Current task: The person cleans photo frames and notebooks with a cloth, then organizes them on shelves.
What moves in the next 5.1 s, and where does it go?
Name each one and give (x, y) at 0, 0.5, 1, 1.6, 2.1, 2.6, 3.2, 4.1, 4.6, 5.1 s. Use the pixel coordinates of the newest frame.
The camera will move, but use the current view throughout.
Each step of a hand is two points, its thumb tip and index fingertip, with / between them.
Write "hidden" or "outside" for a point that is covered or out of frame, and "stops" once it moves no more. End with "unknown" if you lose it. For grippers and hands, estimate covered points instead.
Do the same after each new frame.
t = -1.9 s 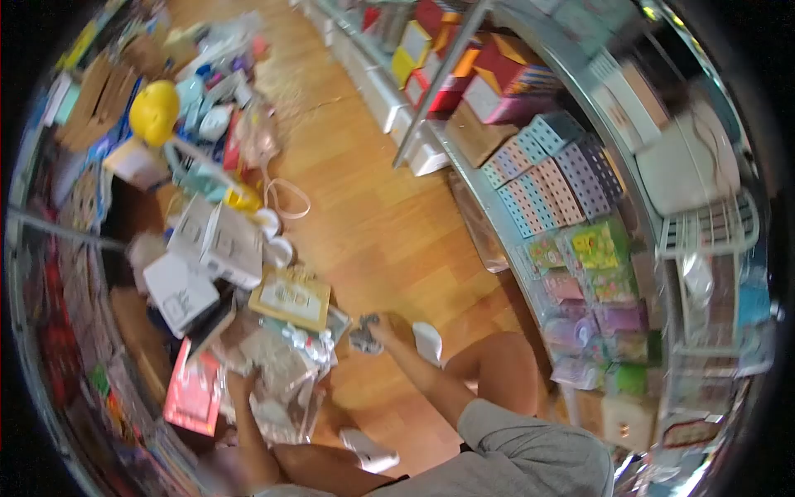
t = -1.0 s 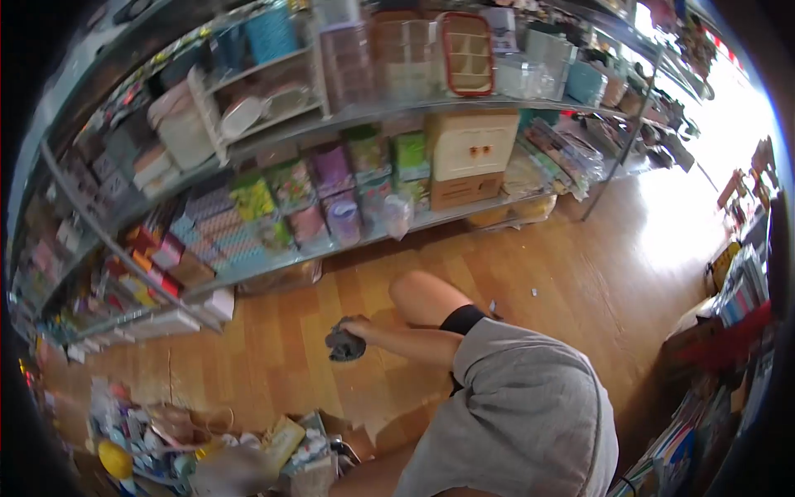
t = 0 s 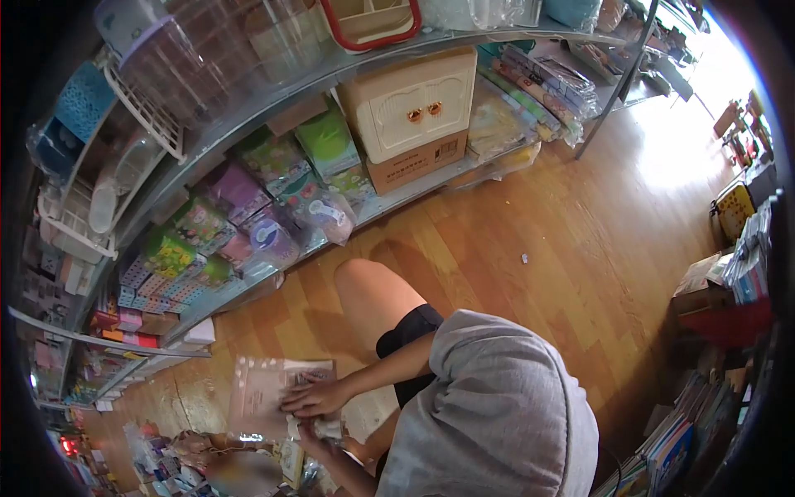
gray cleaning cloth: (304, 390) (301, 417) (297, 460) (252, 380) (298, 342) (324, 333) (340, 340) (291, 427) (293, 433) (297, 411)
wrapped beige Best Friends photo frame: (281, 398) (287, 416) (316, 427) (321, 412) (337, 400) (326, 396) (348, 365) stops
beige rabbit photo frame with yellow sticker and black back: outside outside outside outside outside outside outside outside (288, 432) (302, 407)
left hand: (294, 423)/(300, 411) (317, 439)/(308, 439) (345, 446)/(331, 445) (326, 445)/(323, 442) (322, 438)/(325, 439) (327, 421)/(336, 424) (293, 485)/(287, 487) outside (307, 453)/(302, 454) (346, 418)/(311, 418)
right hand: (305, 420)/(285, 410) (299, 429)/(279, 422) (304, 469)/(291, 471) (240, 375)/(231, 390) (287, 346)/(284, 361) (311, 320)/(302, 332) (324, 332)/(321, 343) (270, 419)/(266, 422) (280, 430)/(269, 420) (258, 372)/(247, 365)

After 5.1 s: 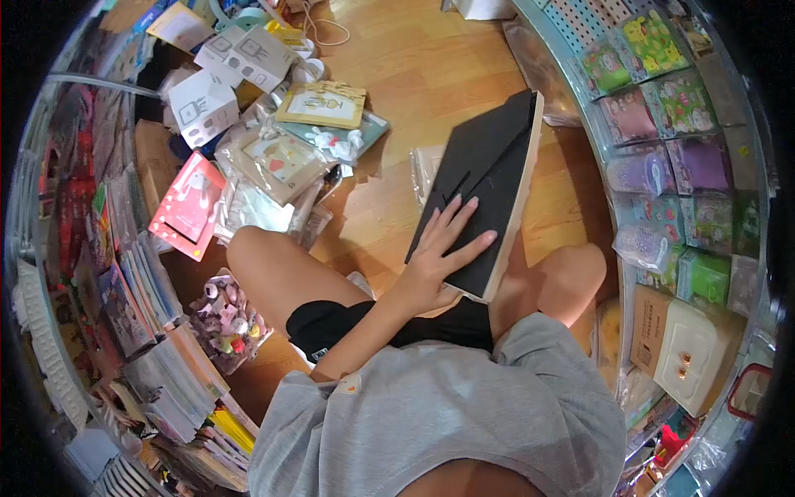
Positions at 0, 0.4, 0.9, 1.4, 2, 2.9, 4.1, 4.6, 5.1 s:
gray cleaning cloth: (474, 184) (509, 202) (489, 125) (471, 209) (497, 216) (458, 186) (445, 95) (413, 111) (377, 153)
beige rabbit photo frame with yellow sticker and black back: (478, 193) (467, 160) (434, 187) (382, 160) (455, 193) (471, 193) stops
wrapped beige photo frame with colorful picture: (278, 160) (278, 160) (278, 160) (278, 160) (278, 160) (278, 163) (404, 191) (396, 183) (354, 144)
left hand: (471, 272)/(490, 234) (445, 223)/(441, 189) (414, 223)/(411, 206) (343, 179)/(358, 167) (446, 220)/(446, 217) (273, 179)/(268, 183) (375, 221)/(384, 211) (376, 221)/(381, 201) (347, 198)/(364, 181)
right hand: (530, 133)/(532, 110) (530, 187)/(523, 163) (506, 115)/(509, 93) (489, 194)/(488, 187) (487, 197)/(485, 197) (458, 169)/(452, 160) (443, 91)/(450, 81) (413, 106)/(419, 91) (372, 212)/(376, 183)

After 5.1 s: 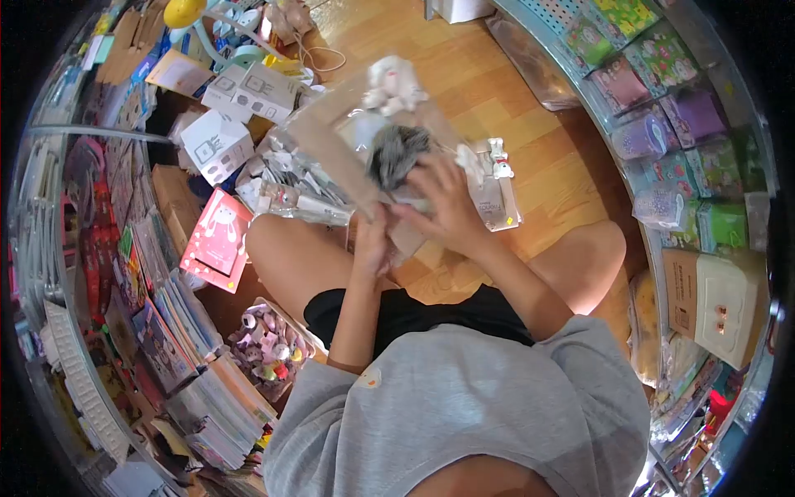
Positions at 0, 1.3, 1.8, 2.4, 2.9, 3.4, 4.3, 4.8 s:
gray cleaning cloth: (397, 157) (495, 130) (505, 145) (583, 213) (557, 205) stops
wrapped beige photo frame with colorful picture: (373, 155) (436, 174) (456, 195) (488, 183) (480, 187) (480, 196) (508, 237) (692, 445)
left hand: (375, 206)/(388, 189) (394, 198)/(403, 190) (415, 212)/(416, 205) (472, 195)/(459, 188) (463, 202)/(433, 198) (453, 191)/(463, 203) (444, 224)/(448, 228) (646, 411)/(641, 360)
right hand: (401, 213)/(401, 186) (509, 128)/(488, 119) (494, 165)/(473, 153) (599, 205)/(591, 193) (525, 182)/(531, 180) (507, 173)/(497, 184) (545, 202)/(528, 201) (708, 442)/(688, 411)

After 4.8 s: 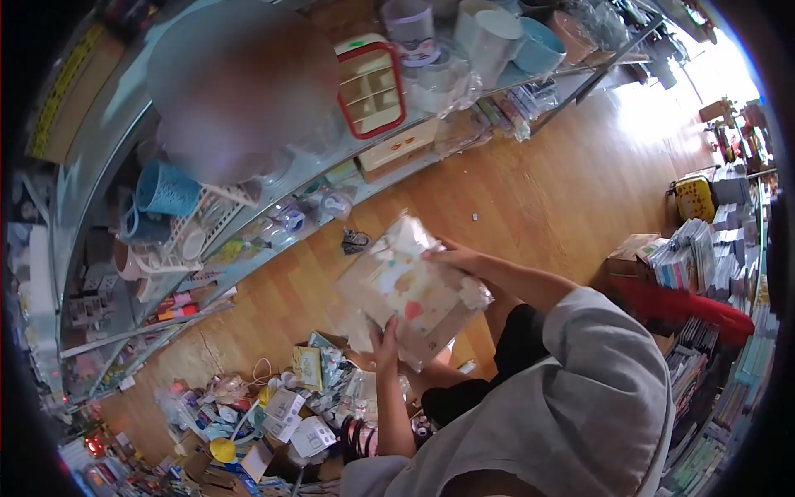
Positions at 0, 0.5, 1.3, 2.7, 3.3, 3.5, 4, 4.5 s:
gray cleaning cloth: (355, 241) (355, 241) (355, 241) hidden (339, 361) (355, 360) (342, 375) (346, 355)
wrapped beige photo frame with colorful picture: (412, 291) (495, 135) (456, 125) hidden hidden hidden hidden hidden
wrapped beige Friends photo frame with rabbit: (368, 395) (368, 395) (368, 395) (374, 396) (327, 363) (334, 345) (346, 353) (345, 373)
left hand: (391, 321)/(379, 312) (482, 133)/(458, 123) (455, 150)/(433, 159) (387, 398)/(389, 398) (340, 379)/(335, 371) (345, 365)/(337, 354) (354, 375)/(346, 367) (357, 391)/(347, 384)
right hand: (426, 258)/(428, 242) (521, 130)/(515, 130) (455, 97)/(451, 99) (348, 253)/(342, 249) (324, 360)/(313, 355) (354, 361)/(339, 362) (348, 376)/(339, 380) (343, 356)/(337, 356)

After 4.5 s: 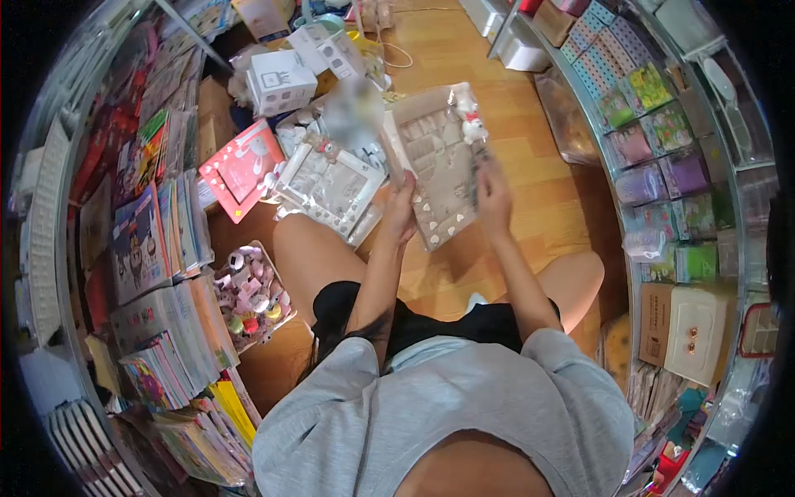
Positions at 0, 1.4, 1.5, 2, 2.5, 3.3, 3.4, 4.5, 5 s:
gray cleaning cloth: (477, 178) (541, 189) (547, 191) (581, 236) (441, 211) (357, 164) (349, 160) hidden (443, 238)
wrapped beige Friends photo frame with rabbit: (437, 164) (486, 171) (478, 187) (490, 209) stops
wrapped white Friends photo frame with bear: (328, 186) (328, 186) (328, 186) (328, 186) (331, 186) (378, 209) (372, 205) (370, 206) (393, 186)
left hand: (406, 171)/(415, 159) (459, 164)/(452, 170) (453, 176)/(447, 184) (472, 197)/(460, 205) (312, 203)/(296, 205) (358, 215)/(361, 216) (343, 205)/(354, 205) (339, 196)/(331, 199) (361, 170)/(355, 170)
right hand: (482, 172)/(481, 161) (539, 176)/(527, 174) (550, 184)/(539, 175) (586, 227)/(578, 214) (444, 194)/(433, 197) (358, 168)/(355, 151) (354, 178)/(349, 164) (389, 208)/(375, 204) (457, 217)/(446, 211)

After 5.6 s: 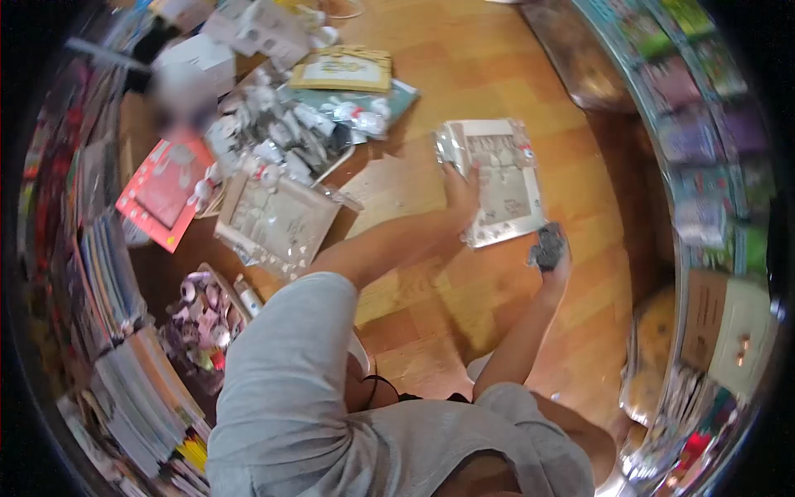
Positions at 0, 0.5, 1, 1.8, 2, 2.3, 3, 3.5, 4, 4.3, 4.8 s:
gray cleaning cloth: (547, 246) (548, 228) (340, 211) (297, 155) (266, 217) (270, 182) (380, 174) (430, 183) (474, 193) (497, 199) (525, 243)
wrapped beige Friends photo frame with white bear: (278, 219) (278, 219) (282, 218) (331, 214) (329, 198) (342, 216) (318, 214) (347, 231) (345, 203) (389, 129) (482, 170)
left hand: (476, 164)/(456, 161) (345, 175)/(332, 164) (267, 260)/(279, 265) (320, 284)/(322, 249) (319, 274)/(320, 238) (319, 287)/(321, 256) (296, 282)/(305, 257) (308, 260)/(315, 243) (309, 229)/(306, 216) (359, 136)/(350, 129) (511, 138)/(525, 122)
right hand: (562, 229)/(550, 225) (561, 215)/(551, 202) (320, 202)/(329, 193) (287, 156)/(291, 124) (267, 234)/(255, 213) (270, 179)/(254, 162) (369, 155)/(355, 154) (354, 194)/(336, 185) (354, 220)/(337, 212) (524, 198)/(508, 181) (526, 207)/(518, 215)

